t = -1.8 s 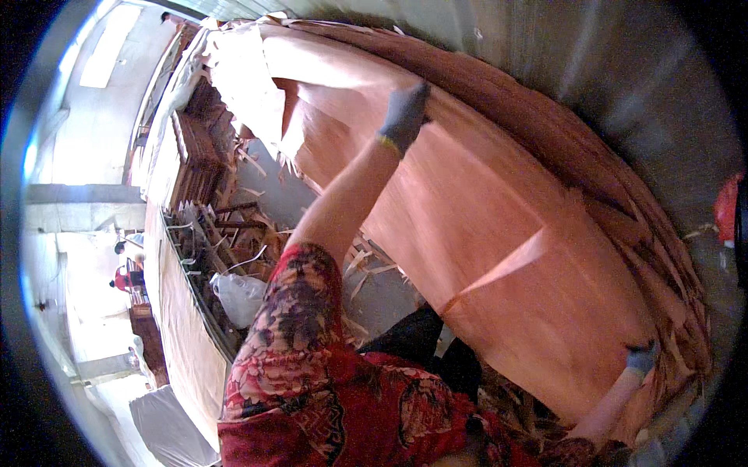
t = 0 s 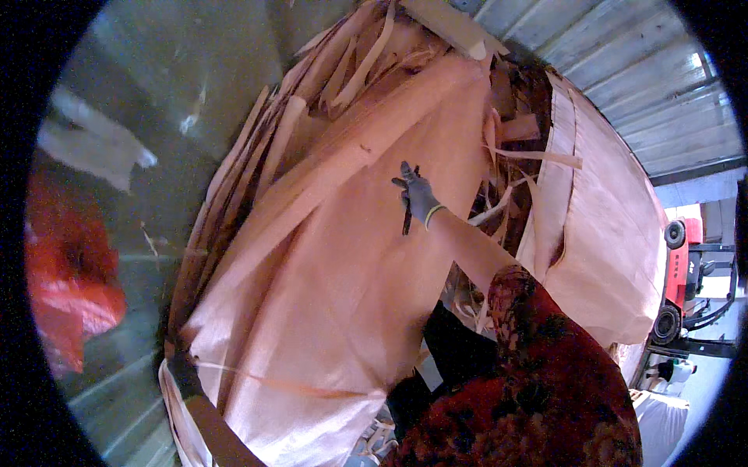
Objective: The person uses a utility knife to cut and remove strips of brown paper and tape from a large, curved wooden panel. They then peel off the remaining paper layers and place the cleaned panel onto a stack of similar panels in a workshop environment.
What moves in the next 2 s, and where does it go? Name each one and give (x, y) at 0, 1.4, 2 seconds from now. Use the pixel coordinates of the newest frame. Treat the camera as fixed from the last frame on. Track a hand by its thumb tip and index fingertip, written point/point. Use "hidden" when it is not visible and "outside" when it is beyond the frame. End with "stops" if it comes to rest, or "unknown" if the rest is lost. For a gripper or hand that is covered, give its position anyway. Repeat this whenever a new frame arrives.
large reddish-brown wood veneer sheet: (339, 263) (362, 208) (389, 187)
thin dark utility knife: (407, 216) (393, 114) (418, 97)
left hand: (181, 337)/(180, 335) (171, 389)/(177, 378) (174, 389)/(177, 380)
right hand: (402, 164)/(399, 173) (400, 87)/(399, 89) (419, 67)/(422, 66)

